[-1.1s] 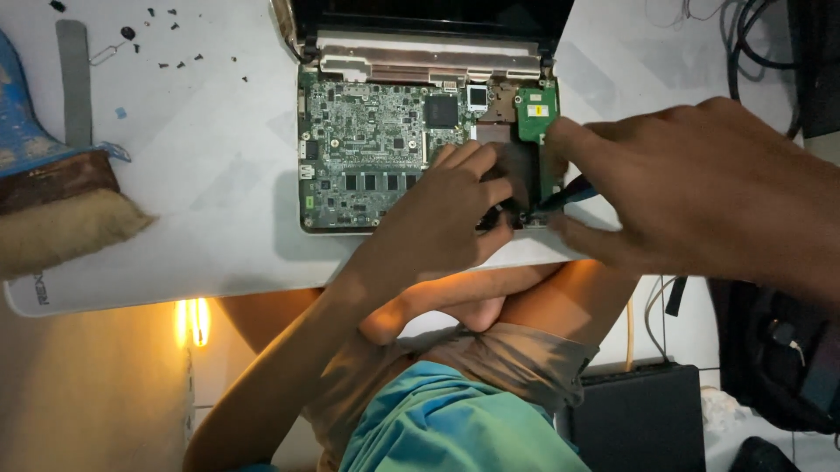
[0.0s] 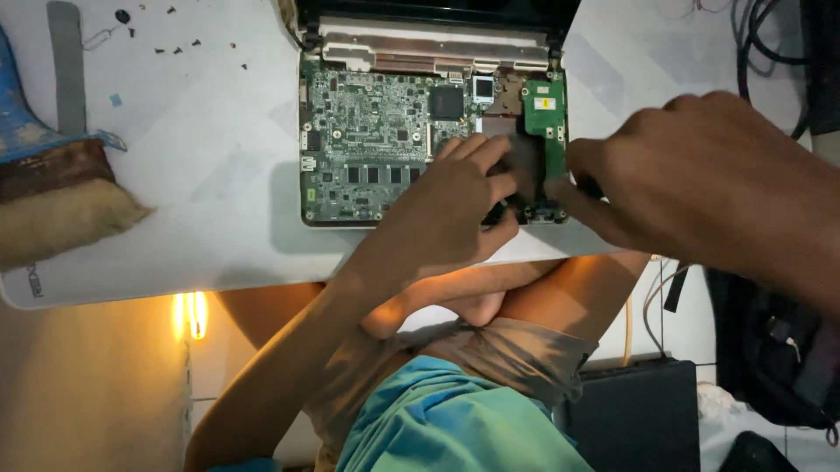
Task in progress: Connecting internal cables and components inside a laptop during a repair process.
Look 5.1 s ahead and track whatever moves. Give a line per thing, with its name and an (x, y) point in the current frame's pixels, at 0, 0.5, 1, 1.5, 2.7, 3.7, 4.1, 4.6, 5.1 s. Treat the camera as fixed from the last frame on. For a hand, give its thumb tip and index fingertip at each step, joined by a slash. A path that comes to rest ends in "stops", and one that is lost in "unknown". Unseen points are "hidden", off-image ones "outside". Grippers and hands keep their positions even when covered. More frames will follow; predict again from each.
small blue and black screwdriver: (584, 186) (587, 199) (584, 183) hidden (570, 189) outside (556, 59) (564, 54) (524, 56)
left hand: (511, 217)/(508, 198) (514, 223)/(526, 203) (513, 219)/(511, 202) (519, 220)/(526, 196) (521, 231)/(520, 200) (533, 249)/(519, 230) (535, 234)/(548, 164) (543, 229)/(532, 207) (485, 169)/(470, 174)
right hand: (575, 190)/(622, 189) (616, 227)/(595, 171) (576, 186)/(615, 186) (639, 199)/(556, 171) (566, 197)/(576, 186) (582, 19)/outside (533, 108)/(554, 57) (550, 73)/(563, 57) (514, 63)/(524, 41)

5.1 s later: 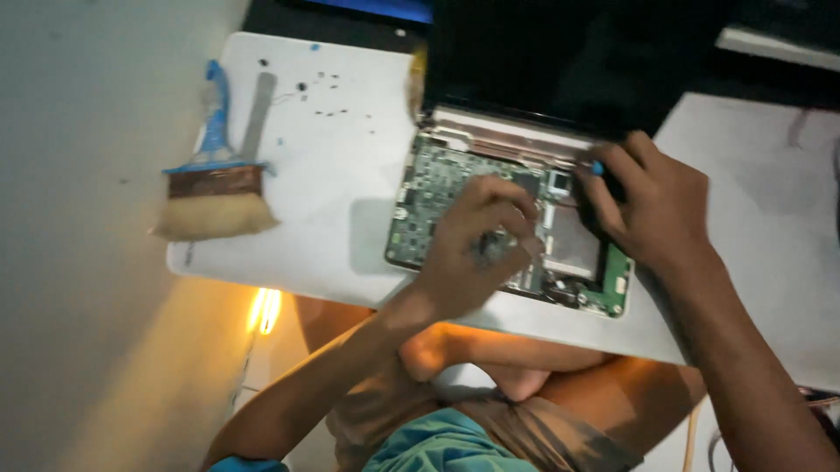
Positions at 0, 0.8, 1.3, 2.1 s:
small blue and black screwdriver: (598, 168) (617, 159) (630, 162) (577, 174)
left hand: (539, 248)/(525, 248) (341, 121)/(346, 117) (359, 121)/(372, 119) (346, 83)/(355, 78)
right hand: (589, 172)/(600, 156) (601, 169)/(605, 153) (611, 167)/(614, 155) (580, 176)/(595, 162)

